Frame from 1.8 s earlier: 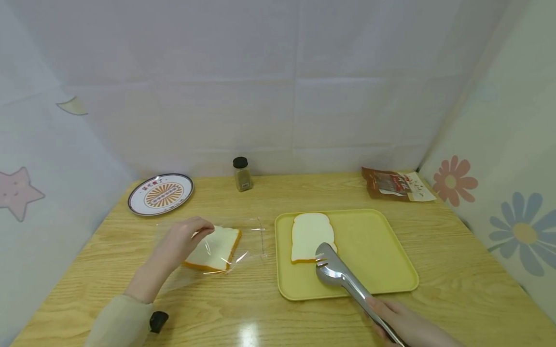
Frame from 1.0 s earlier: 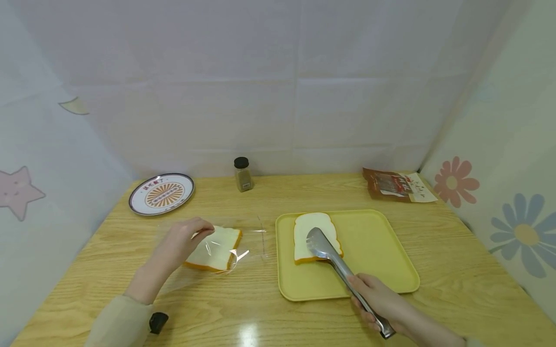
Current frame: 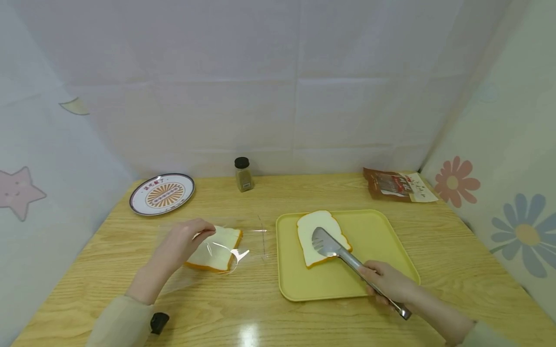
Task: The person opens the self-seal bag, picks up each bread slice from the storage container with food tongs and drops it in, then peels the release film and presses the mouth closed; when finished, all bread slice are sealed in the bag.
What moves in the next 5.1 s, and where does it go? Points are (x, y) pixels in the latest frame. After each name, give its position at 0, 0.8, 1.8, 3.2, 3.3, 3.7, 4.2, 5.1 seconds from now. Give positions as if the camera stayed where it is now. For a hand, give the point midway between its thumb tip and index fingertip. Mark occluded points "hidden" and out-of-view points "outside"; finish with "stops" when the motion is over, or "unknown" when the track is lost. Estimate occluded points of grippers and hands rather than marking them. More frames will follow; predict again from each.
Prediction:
metal food tongs: (354, 264) (365, 253) (339, 244) (307, 242) (304, 242) (297, 241) (287, 240) (277, 241)
bread slice: (322, 237) (322, 235) (292, 246) (261, 250) (260, 250) (253, 251) (243, 250) (233, 252)
clear self-seal bag: (222, 248) (222, 248) (222, 249) (216, 253) (216, 253) (212, 254) stops
right hand: (353, 277) (366, 263) (341, 250) (310, 244) (308, 244) (300, 242) (290, 241) (281, 243)

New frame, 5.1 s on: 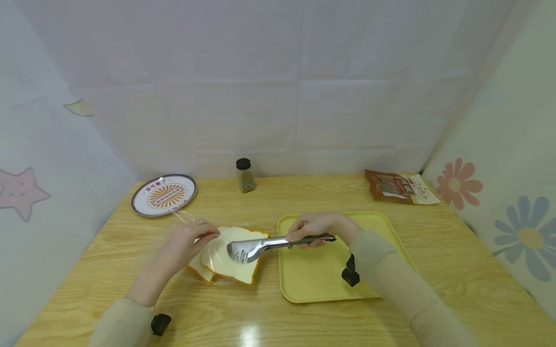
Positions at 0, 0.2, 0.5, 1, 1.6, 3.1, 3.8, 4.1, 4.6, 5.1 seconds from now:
metal food tongs: (278, 243) (281, 241) (278, 240) (273, 239) (269, 238) (258, 239) (256, 240) (260, 238) (271, 235) (285, 237)
bread slice: (235, 254) (238, 249) (233, 251) (231, 248) (226, 247) (218, 242) (216, 247) (219, 246) (218, 240) (217, 240)
left hand: (210, 237) (208, 238) (214, 238) (214, 237) (212, 236) (211, 231) (205, 228) (204, 226) (202, 223) (201, 221)
right hand: (282, 244) (283, 243) (280, 242) (278, 242) (273, 240) (257, 244) (256, 245) (260, 242) (272, 240) (286, 240)

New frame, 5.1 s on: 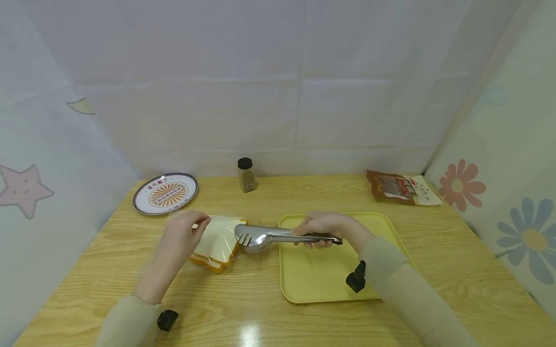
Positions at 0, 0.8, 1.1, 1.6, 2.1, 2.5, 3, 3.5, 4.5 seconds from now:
metal food tongs: (286, 236) (317, 235) (336, 238) (376, 240) (419, 238) (438, 241) (451, 240) (448, 242) (449, 247)
right hand: (287, 240) (318, 241) (339, 246) (380, 251) (416, 245) (435, 245) (450, 245) (447, 243) (445, 258)

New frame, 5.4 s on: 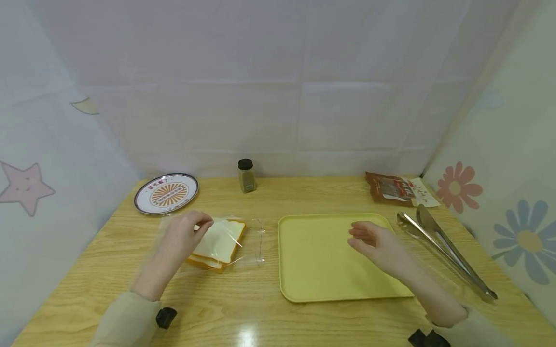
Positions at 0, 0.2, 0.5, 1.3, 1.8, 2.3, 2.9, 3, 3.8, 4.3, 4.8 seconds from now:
bread slice: (218, 240) (218, 240) (218, 240) (218, 240) (218, 240) (218, 240) (218, 240) (218, 240) (211, 239) (215, 226) (222, 207)
bread slice: (212, 264) (212, 264) (212, 264) (212, 264) (212, 264) (212, 264) (212, 264) (212, 264) (210, 265) (218, 229) (229, 185)
clear self-seal bag: (218, 244) (218, 244) (218, 244) (218, 244) (218, 245) (217, 245) (217, 244) (217, 245) (212, 245) (214, 234) (221, 214)
left hand: (205, 223) (205, 224) (205, 224) (206, 226) (206, 227) (212, 224) (231, 211) (236, 215) (223, 210) (192, 188) (169, 174)
right hand: (342, 232) (314, 240) (282, 252) (238, 273) (230, 267) (228, 268) (227, 269) (226, 270) (234, 259) (253, 221) (263, 180)

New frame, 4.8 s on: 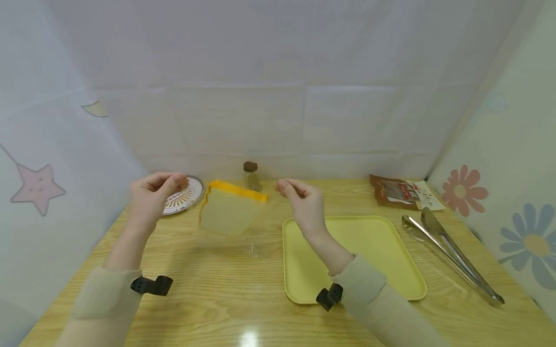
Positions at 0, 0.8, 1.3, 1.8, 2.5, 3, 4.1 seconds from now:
bread slice: (230, 209) (229, 229) (235, 237) (237, 243) (239, 241) (240, 242) (242, 244)
bread slice: (237, 187) (234, 202) (239, 213) (241, 220) stops
clear self-seal bag: (228, 216) (229, 220) (233, 225) (234, 226) (238, 224) stops
left hand: (178, 176) (164, 188) (171, 198) (175, 204) (175, 202) (177, 202) (177, 197)
right hand: (270, 183) (271, 178) (271, 190) (273, 196) stops

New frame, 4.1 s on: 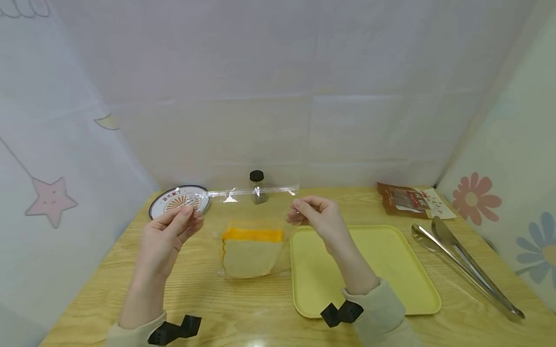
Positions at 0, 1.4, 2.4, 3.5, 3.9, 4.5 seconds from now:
bread slice: (254, 232) (247, 233) (247, 235) (252, 243) stops
right hand: (285, 204) (191, 198) (193, 200) (198, 201) stops

